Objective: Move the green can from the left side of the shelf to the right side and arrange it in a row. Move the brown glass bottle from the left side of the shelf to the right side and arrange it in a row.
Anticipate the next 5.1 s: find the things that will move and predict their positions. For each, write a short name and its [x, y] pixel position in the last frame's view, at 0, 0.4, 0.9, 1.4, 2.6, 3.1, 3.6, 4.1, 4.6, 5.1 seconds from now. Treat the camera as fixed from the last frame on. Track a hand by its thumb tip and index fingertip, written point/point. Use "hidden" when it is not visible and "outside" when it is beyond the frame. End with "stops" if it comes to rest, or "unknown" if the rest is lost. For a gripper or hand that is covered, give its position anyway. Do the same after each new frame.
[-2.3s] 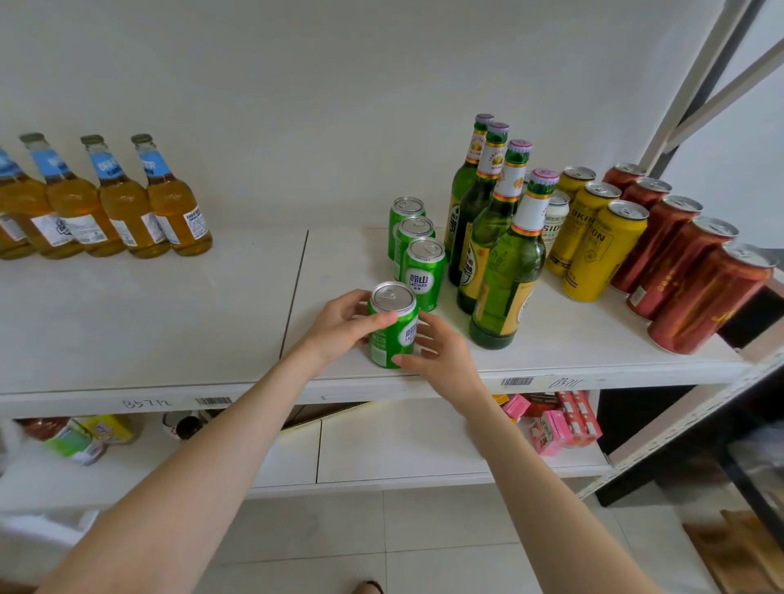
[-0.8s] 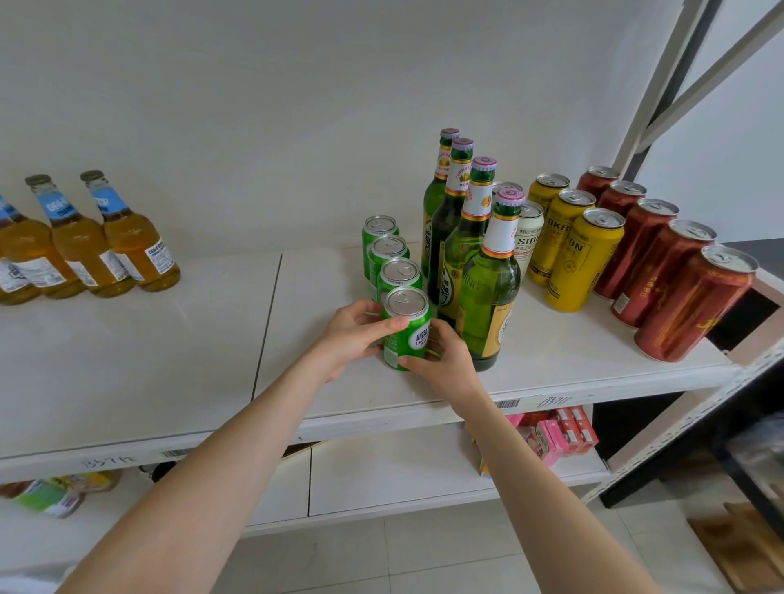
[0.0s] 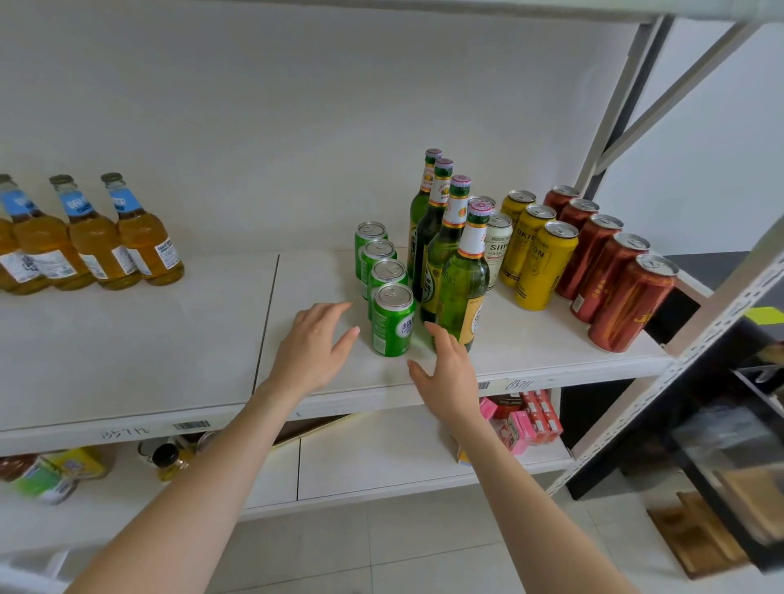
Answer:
brown glass bottle with blue neck label: [146, 239] [146, 239] [146, 239] [146, 239] [146, 239] [145, 239] [147, 257] [93, 266] [40, 302] [92, 344]
brown glass bottle with blue neck label: [98, 242] [98, 242] [98, 242] [98, 242] [98, 242] [96, 241] [81, 255] [18, 289] outside outside
left hand: [353, 329]/[345, 306] [309, 388]/[308, 339] [174, 425]/[171, 366] [45, 411]/[49, 351] [86, 219]/[64, 193] [105, 221]/[105, 213] [81, 228]/[81, 221] outside outside outside/[3, 295]
right hand: [412, 360]/[428, 323] [402, 401]/[415, 350] [296, 426]/[307, 367] [159, 419]/[178, 363] [136, 261]/[177, 238] [127, 262]/[165, 242] [123, 279]/[165, 255] [67, 292]/[114, 268] [9, 330]/[68, 304] [64, 377]/[116, 343]

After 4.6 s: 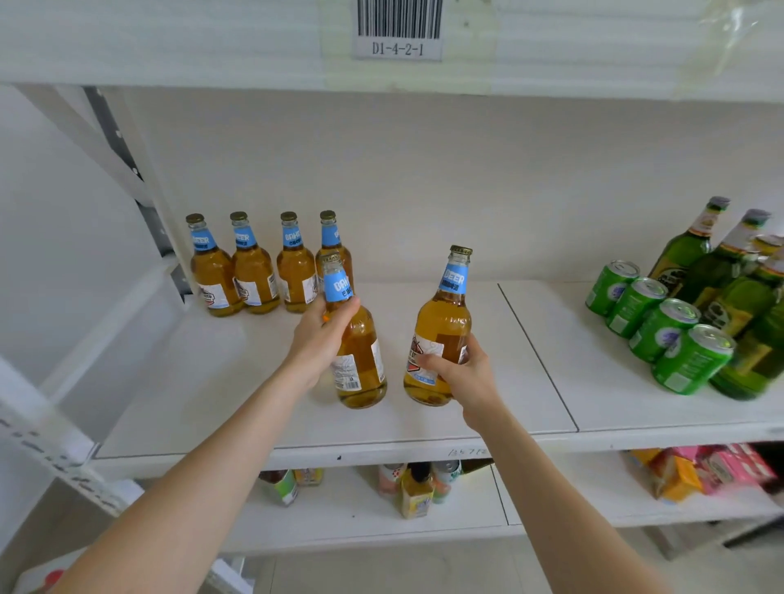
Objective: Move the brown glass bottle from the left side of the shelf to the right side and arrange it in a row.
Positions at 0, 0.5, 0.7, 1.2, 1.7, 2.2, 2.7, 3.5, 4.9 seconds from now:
brown glass bottle with blue neck label: [442, 332] [543, 377] [609, 392] [666, 359] [631, 303] [598, 279] [584, 279] [579, 281] [588, 275]
brown glass bottle with blue neck label: [353, 339] [447, 388] [512, 410] [589, 366] [576, 307] [554, 280] [550, 275] [539, 278] [548, 278]
left hand: [355, 294]/[338, 286] [453, 337]/[436, 327] [517, 356]/[491, 345] [595, 323]/[577, 319] [579, 276]/[566, 276] [558, 257]/[545, 254] [555, 256]/[543, 251] [546, 306]/[519, 281] [526, 304]/[519, 277]
right hand: [415, 356]/[438, 333] [512, 405]/[532, 375] [578, 421]/[593, 389] [639, 385]/[650, 356] [609, 326]/[621, 302] [578, 300]/[596, 275] [565, 297]/[585, 273] [570, 300]/[592, 277] [578, 299]/[600, 276]

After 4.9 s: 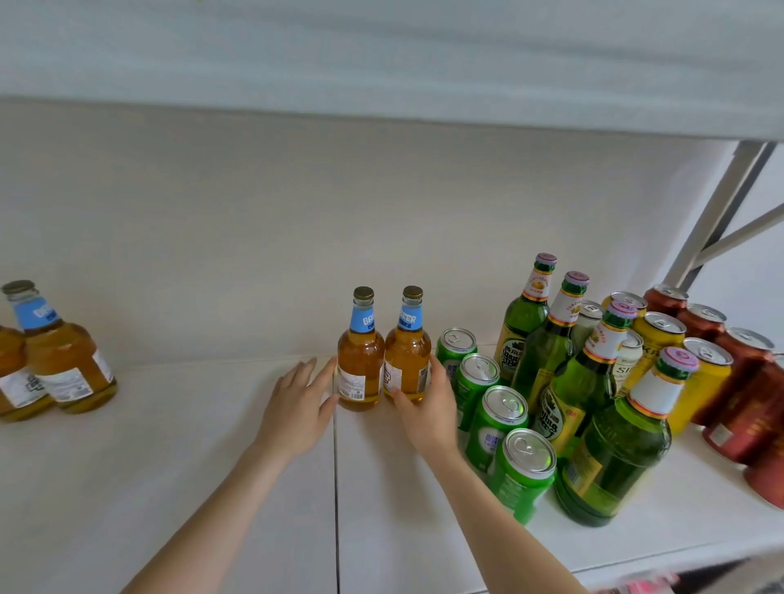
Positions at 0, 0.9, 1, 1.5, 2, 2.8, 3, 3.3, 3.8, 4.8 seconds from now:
brown glass bottle with blue neck label: [62, 356] [62, 356] [62, 356] [62, 356] [62, 356] [62, 356] [62, 356] [62, 356] [68, 352] [45, 393]
brown glass bottle with blue neck label: [12, 371] [12, 371] [12, 371] [12, 371] [12, 371] [12, 371] [12, 371] [12, 371] [14, 357] outside
left hand: [334, 392]/[330, 354] [289, 547]/[290, 474] [276, 578]/[275, 499] outside outside outside outside outside [21, 348]/outside outside
right hand: [392, 385]/[424, 352] [398, 541]/[427, 460] [391, 572]/[423, 482] outside outside outside/[5, 407] outside/[37, 371] [39, 394]/[100, 347] [43, 393]/[87, 352] [11, 442]/[66, 397]

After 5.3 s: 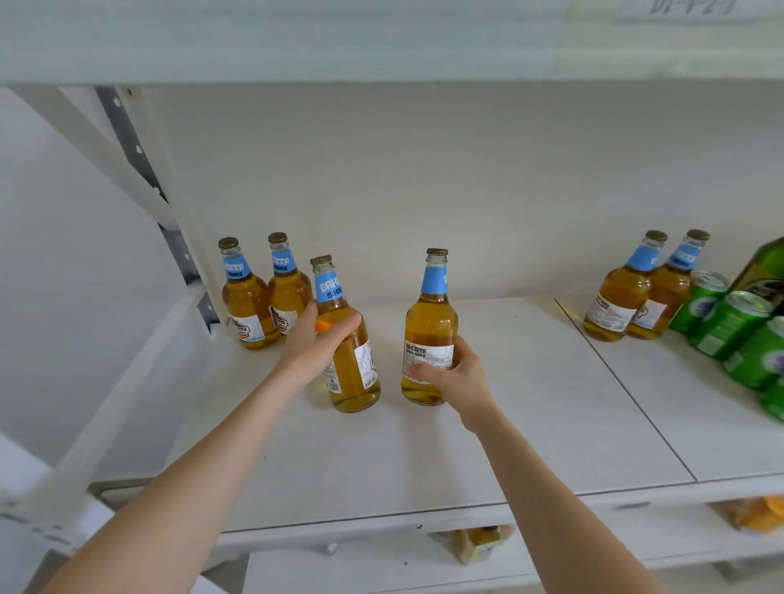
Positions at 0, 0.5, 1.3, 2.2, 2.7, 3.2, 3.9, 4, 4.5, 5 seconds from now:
brown glass bottle with blue neck label: [430, 334] [487, 377] [724, 516] outside [749, 336] [699, 325] [694, 322] stops
brown glass bottle with blue neck label: [343, 342] [390, 397] [590, 551] [763, 407] [689, 338] [663, 325] [641, 326] [634, 327] [637, 323] [646, 322]
left hand: [358, 312]/[338, 297] [408, 361]/[389, 348] [638, 507]/[592, 476] outside/[734, 346] [718, 319]/[673, 297] [682, 317]/[656, 293] [652, 357]/[615, 319] [645, 364]/[612, 327] [647, 359]/[613, 325] [657, 356]/[624, 320]
right hand: [409, 371]/[427, 341] [463, 419]/[479, 382] [679, 575]/[688, 507] outside [720, 373]/[732, 338] [676, 358]/[689, 324] [680, 359]/[699, 317] [679, 356]/[697, 315] stops

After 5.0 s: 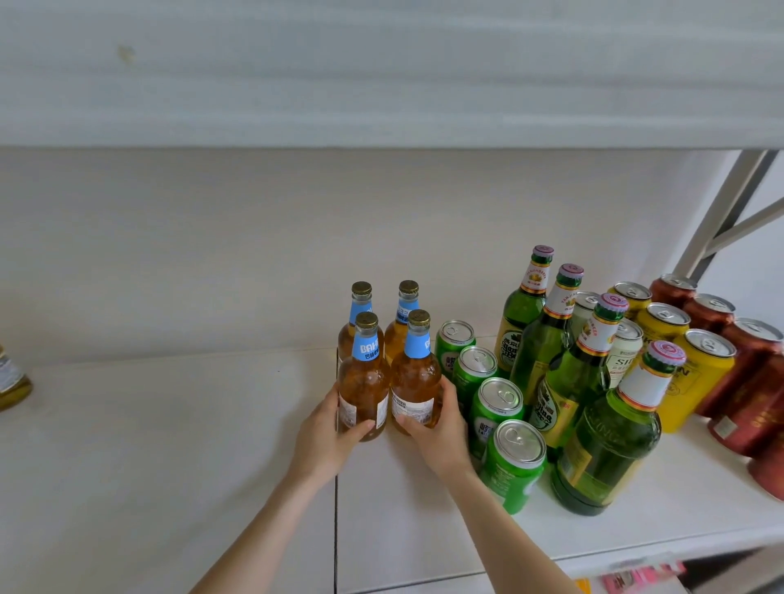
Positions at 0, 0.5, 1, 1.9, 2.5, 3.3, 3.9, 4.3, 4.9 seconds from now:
brown glass bottle with blue neck label: [10, 380] [10, 380] [10, 380] [10, 380] [10, 380] [0, 353] outside outside outside
left hand: [373, 423]/[353, 380] [322, 442]/[315, 414] [240, 538]/[240, 469] outside outside outside outside outside outside
right hand: [397, 417]/[428, 372] [404, 473]/[431, 413] [352, 542]/[376, 460] outside outside outside/[10, 345] outside outside outside

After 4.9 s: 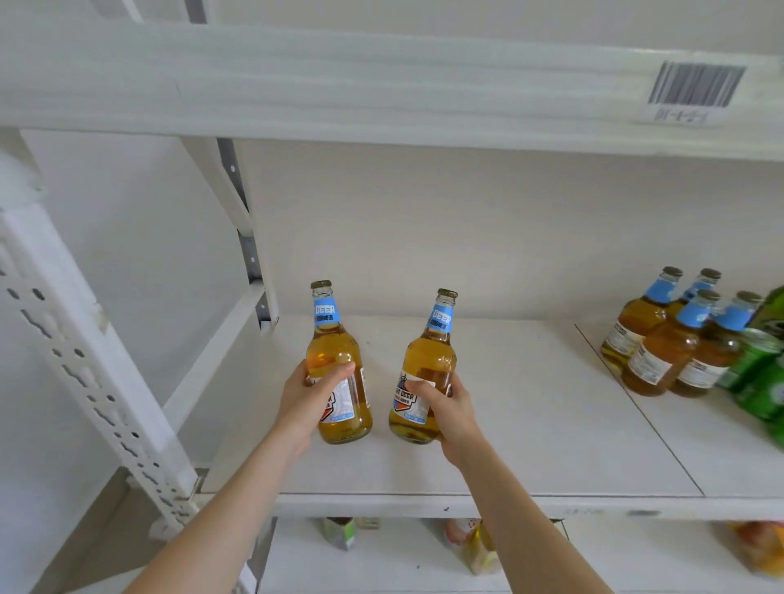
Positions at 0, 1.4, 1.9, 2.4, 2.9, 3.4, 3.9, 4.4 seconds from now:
brown glass bottle with blue neck label: [428, 371] [780, 425] outside [773, 392] [761, 393] [753, 391] [734, 383] [734, 382]
brown glass bottle with blue neck label: [336, 370] [665, 409] [737, 413] [721, 392] [714, 392] [693, 390] [682, 381] [683, 382]
left hand: [349, 360]/[337, 355] [692, 407]/[644, 392] [769, 421]/[716, 395] [763, 412]/[693, 371] [752, 419]/[689, 376] [702, 435]/[672, 398] [695, 424]/[661, 387] [695, 419]/[657, 383]
right hand: [405, 384]/[421, 369] [748, 436]/[756, 415] outside [743, 410]/[759, 384] [742, 419]/[745, 383] [740, 424]/[755, 392] [725, 415]/[739, 384] [725, 414]/[738, 383]

